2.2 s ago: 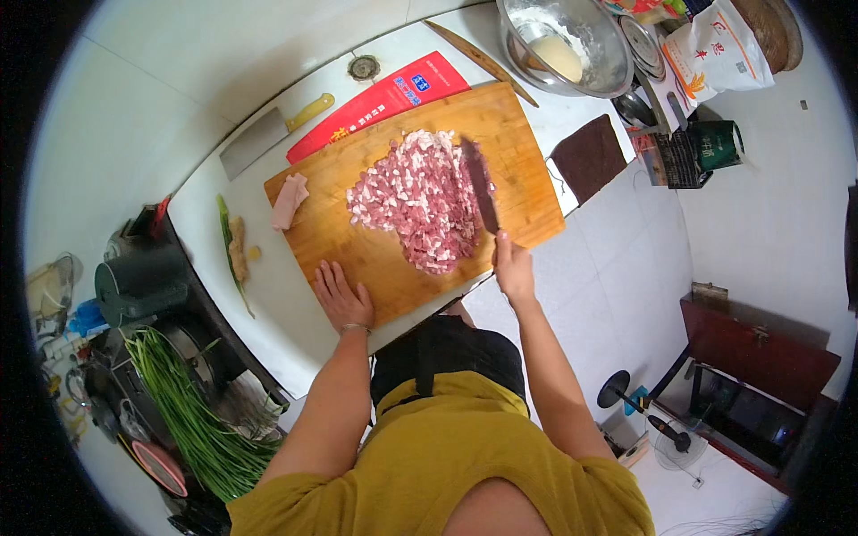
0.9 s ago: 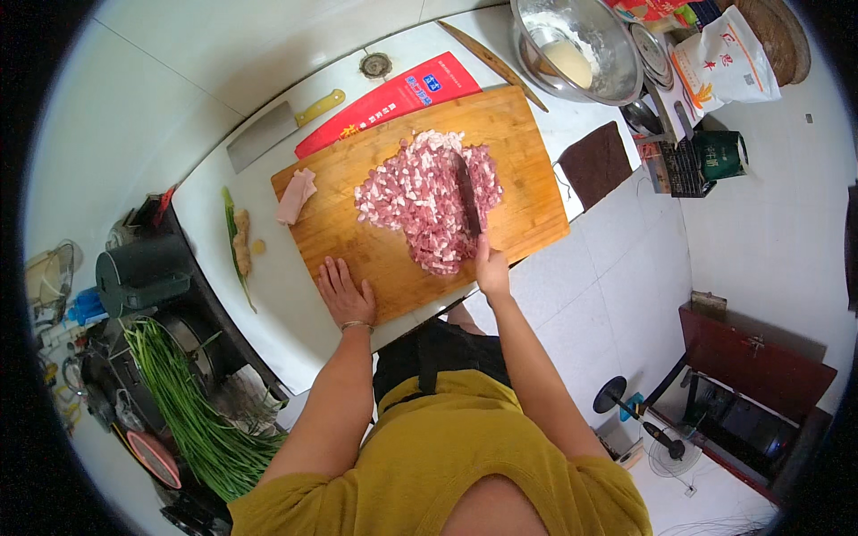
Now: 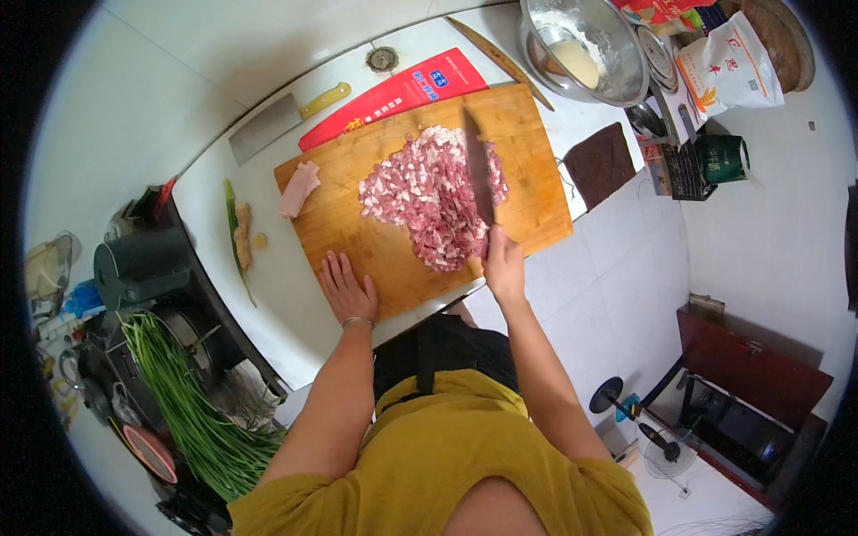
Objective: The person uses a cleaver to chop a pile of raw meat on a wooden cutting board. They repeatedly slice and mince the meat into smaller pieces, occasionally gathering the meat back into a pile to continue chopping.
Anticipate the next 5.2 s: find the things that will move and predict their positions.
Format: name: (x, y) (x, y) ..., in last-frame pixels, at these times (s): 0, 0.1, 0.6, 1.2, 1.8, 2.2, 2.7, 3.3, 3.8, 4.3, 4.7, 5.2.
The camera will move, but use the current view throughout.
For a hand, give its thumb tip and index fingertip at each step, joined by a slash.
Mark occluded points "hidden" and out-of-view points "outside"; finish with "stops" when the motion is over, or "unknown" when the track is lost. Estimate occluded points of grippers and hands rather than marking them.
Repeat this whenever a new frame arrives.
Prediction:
dark cleaver with black handle: (480, 176) (495, 184) (456, 188) (494, 174) (442, 169) (436, 171) (446, 179) (453, 166) (482, 169) (449, 185) (452, 178) (497, 162)
right hand: (490, 231)/(480, 251) (491, 233)/(479, 252) (477, 223)/(478, 240) (481, 230)/(474, 246) (463, 221)/(459, 242) (458, 221)/(454, 244) (449, 229)/(446, 247) (473, 215)/(469, 246) (481, 217)/(477, 242) (469, 218)/(470, 241) (475, 214)/(474, 237) (498, 223)/(479, 251)

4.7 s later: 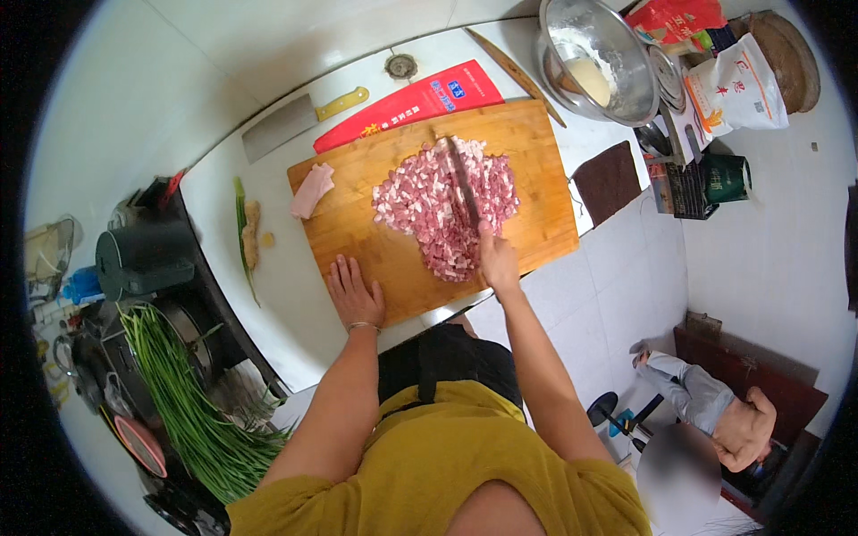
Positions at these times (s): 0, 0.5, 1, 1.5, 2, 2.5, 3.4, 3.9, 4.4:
dark cleaver with black handle: (465, 189) (511, 176) (463, 200) (480, 184) (503, 213) (452, 319) (470, 237) (512, 202) (548, 188)
right hand: (487, 225)/(483, 248) (510, 236)/(488, 262) (482, 234)/(474, 253) (492, 234)/(480, 256) (503, 265)/(488, 288) (487, 338)/(511, 328) (512, 242)/(531, 251) (553, 214)/(554, 246) (520, 251)/(522, 254)

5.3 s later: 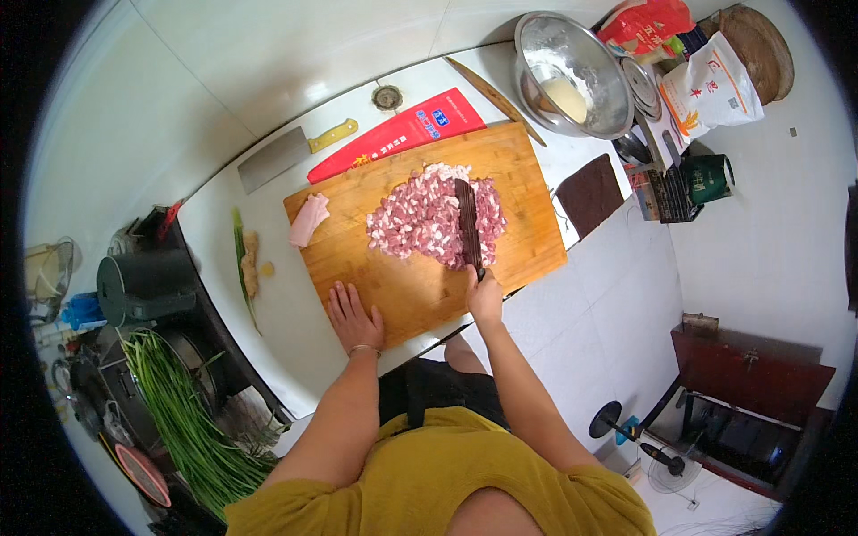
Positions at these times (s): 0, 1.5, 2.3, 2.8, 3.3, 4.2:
dark cleaver with black handle: (469, 228) (393, 238) (387, 255) (382, 246) (385, 255) (346, 281)
left hand: (373, 309)/(350, 285) (437, 276)/(421, 285) (405, 293)/(399, 308) (408, 283)/(397, 298) (413, 288)/(403, 300) (366, 314)/(387, 328)
right hand: (472, 268)/(480, 278) (518, 211)/(534, 188) unknown

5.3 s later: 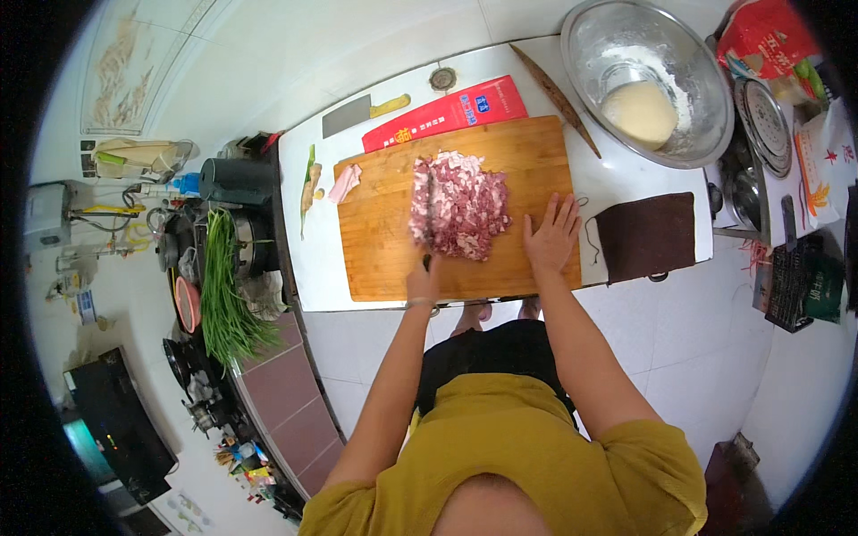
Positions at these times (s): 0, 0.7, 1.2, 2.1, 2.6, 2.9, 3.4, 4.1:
dark cleaver with black handle: (429, 214) (426, 213) (441, 194) (442, 217) (443, 204) (446, 213) (439, 194) (406, 165)
left hand: (428, 250)/(420, 252) (420, 238)/(418, 236) (429, 231)/(428, 236) (424, 246)/(421, 250) (424, 243)/(423, 246) (429, 245)/(425, 247) (420, 241)/(423, 244) (395, 215)/(403, 225)
right hand: (533, 216)/(562, 194) (560, 275)/(565, 276) (537, 392)/(534, 399) (511, 292)/(530, 272) unknown

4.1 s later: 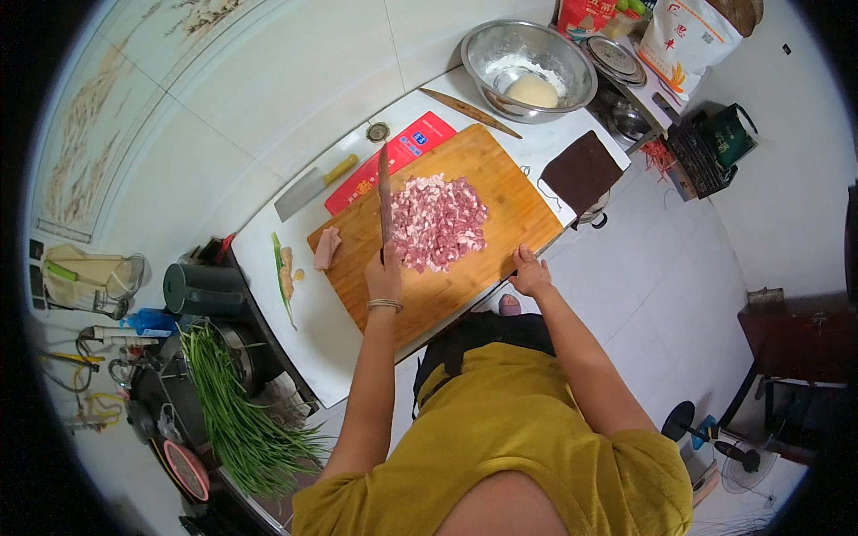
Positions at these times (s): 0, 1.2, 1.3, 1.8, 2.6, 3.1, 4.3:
dark cleaver with black handle: (385, 201) (399, 231) (397, 208) (409, 234) (418, 219) (427, 198) (435, 225)
left hand: (395, 246)/(399, 262) (403, 257)/(398, 274) (398, 245)/(401, 262) (410, 252)/(410, 270) (415, 248)/(414, 271) (421, 242)/(419, 264) (432, 249)/(427, 264)

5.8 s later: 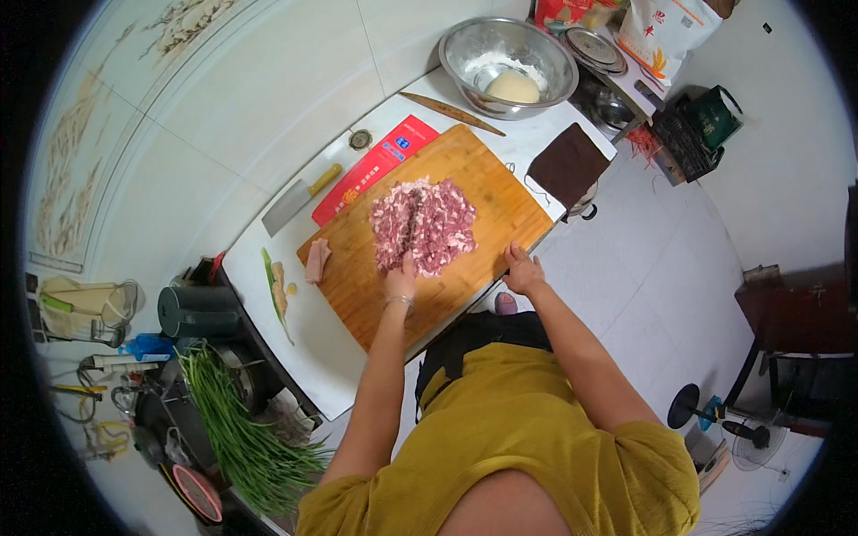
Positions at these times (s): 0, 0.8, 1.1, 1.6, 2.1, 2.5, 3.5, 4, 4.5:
dark cleaver with black handle: (409, 226) (400, 211) (401, 216) (400, 196) (413, 230) (417, 221) (410, 230) (391, 207) (372, 227)
left hand: (407, 255)/(407, 279) (397, 250)/(404, 268) (396, 248)/(404, 268) (401, 242)/(408, 260) (412, 255)/(411, 281) (414, 253)/(416, 274) (405, 258)/(405, 275) (391, 245)/(399, 276) (376, 257)/(384, 282)

